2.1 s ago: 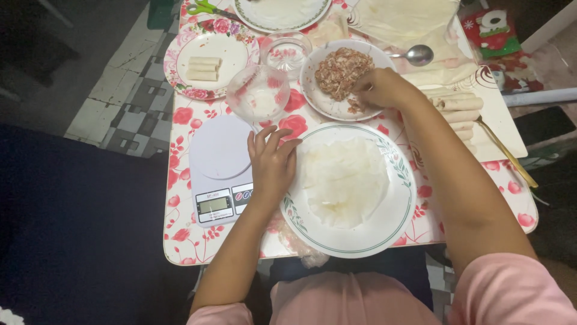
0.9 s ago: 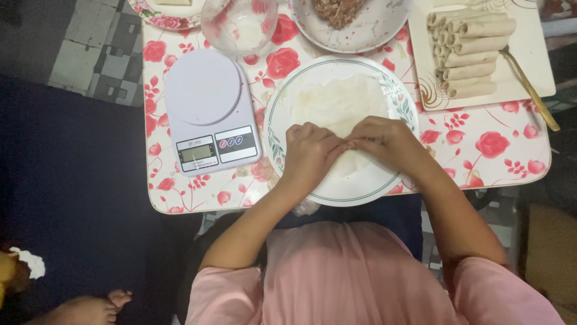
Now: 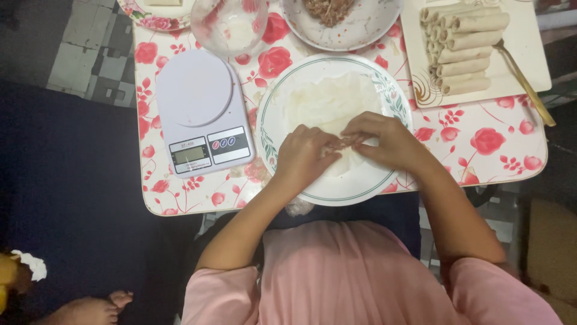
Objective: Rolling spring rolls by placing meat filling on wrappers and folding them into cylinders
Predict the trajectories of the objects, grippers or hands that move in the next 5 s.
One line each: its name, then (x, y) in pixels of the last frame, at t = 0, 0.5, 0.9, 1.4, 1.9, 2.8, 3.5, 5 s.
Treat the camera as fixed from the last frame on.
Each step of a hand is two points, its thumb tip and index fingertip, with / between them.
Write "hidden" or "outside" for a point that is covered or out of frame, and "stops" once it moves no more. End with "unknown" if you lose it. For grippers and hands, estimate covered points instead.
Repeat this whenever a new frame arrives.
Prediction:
left hand: (337, 155)/(336, 143) (330, 147)/(333, 136) (332, 142)/(337, 135) (345, 145)/(342, 135) (340, 144)/(338, 136) (338, 142)/(338, 137) (342, 139)/(341, 135) (333, 147)/(338, 143)

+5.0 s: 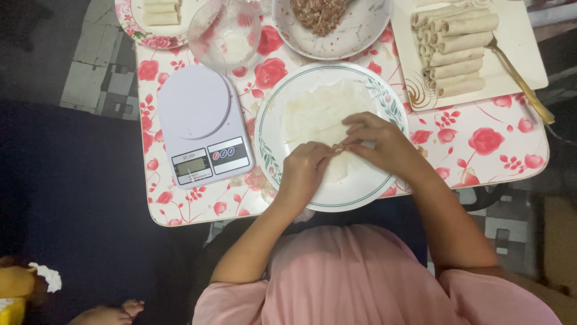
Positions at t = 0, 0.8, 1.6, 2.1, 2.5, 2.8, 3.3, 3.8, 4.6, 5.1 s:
white spring roll wrapper: (327, 125) (327, 125) (325, 126) (333, 126) (334, 125) (335, 125) (337, 127) (339, 129) (323, 135) (330, 132)
left hand: (329, 156)/(334, 152) (334, 154)/(336, 150) (268, 151)/(265, 141) (325, 164)/(328, 148) (326, 162)/(327, 144) (326, 160)/(325, 147) (333, 153)/(328, 146) (334, 158)/(331, 148) (316, 142)/(322, 133) (324, 124)/(335, 103)
right hand: (350, 149)/(343, 142) (345, 149)/(339, 145) (307, 166)/(303, 163) (342, 154)/(335, 136) (338, 160)/(331, 149) (338, 159)/(332, 144) (366, 136)/(378, 122) (365, 135)/(363, 109) (340, 155)/(332, 142) (336, 160)/(330, 142)

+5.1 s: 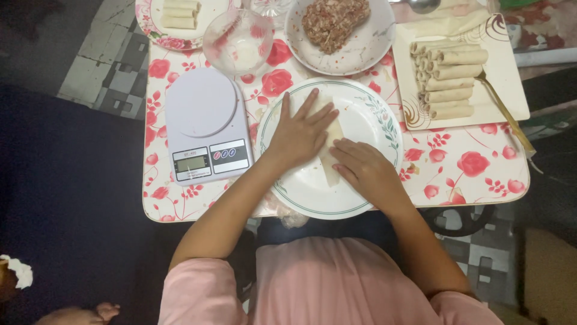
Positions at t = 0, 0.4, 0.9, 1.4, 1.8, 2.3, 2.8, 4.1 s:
left hand: (325, 133)/(337, 114) (306, 116)/(319, 94) (323, 162)/(323, 158) (322, 163)/(329, 153) (326, 169)/(331, 164) (324, 164)/(329, 159) (326, 181)/(330, 166) (330, 166)/(327, 163)
right hand: (335, 166)/(330, 150) (335, 167)/(330, 149) (345, 144)/(336, 131) (335, 142)/(323, 126) (340, 138)/(328, 118) (351, 173)/(335, 156) (350, 181)/(346, 174) (343, 158)/(340, 160)

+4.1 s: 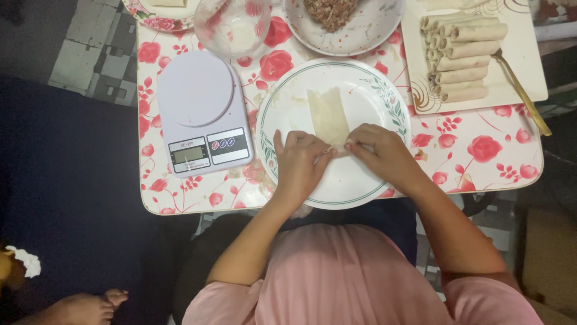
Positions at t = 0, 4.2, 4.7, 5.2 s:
white spring roll wrapper: (330, 125) hidden hidden (386, 105)
right hand: (347, 145)/(344, 147) (376, 162)/(359, 155) (377, 164)/(361, 160) (407, 144)/(410, 129)

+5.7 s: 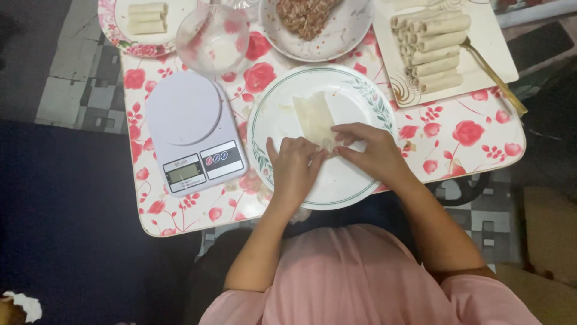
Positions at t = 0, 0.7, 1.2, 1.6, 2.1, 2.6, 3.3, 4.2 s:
white spring roll wrapper: (316, 125) (295, 125) (295, 128) (295, 129) (294, 127) stops
left hand: (326, 154)/(319, 153) (306, 151)/(301, 151) (298, 153)/(292, 142) (292, 152)/(287, 142) (303, 161)/(301, 156) (304, 160)/(299, 152) (303, 157)/(300, 151) (300, 151)/(296, 149)
right hand: (339, 150)/(333, 131) (311, 156)/(308, 153) (311, 157)/(308, 155) (310, 161)/(306, 156) (309, 161)/(306, 156) (312, 156)/(309, 153) (311, 154)/(305, 151) (307, 149)/(305, 144)

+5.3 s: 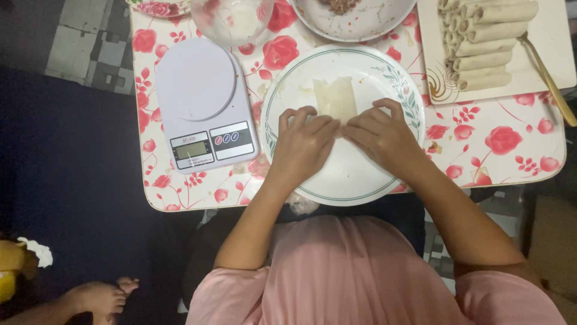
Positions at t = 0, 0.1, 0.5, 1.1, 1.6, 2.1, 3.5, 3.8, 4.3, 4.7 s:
left hand: (332, 139)/(337, 126) (333, 138)/(335, 128) (338, 130)/(335, 121) (336, 128)/(334, 121) (332, 125)/(331, 119) (329, 120)/(328, 117) (334, 121)/(335, 111) (336, 113)/(336, 110) (333, 108)/(335, 103) (334, 104)/(332, 98)
right hand: (346, 135)/(345, 131) (346, 134)/(346, 130) (346, 129)/(345, 126) (343, 126)/(342, 123) (347, 122)/(347, 117) (347, 116)/(345, 108) (348, 115)/(348, 113) (346, 115)/(344, 109) (346, 109)/(345, 100) (342, 104)/(337, 95)

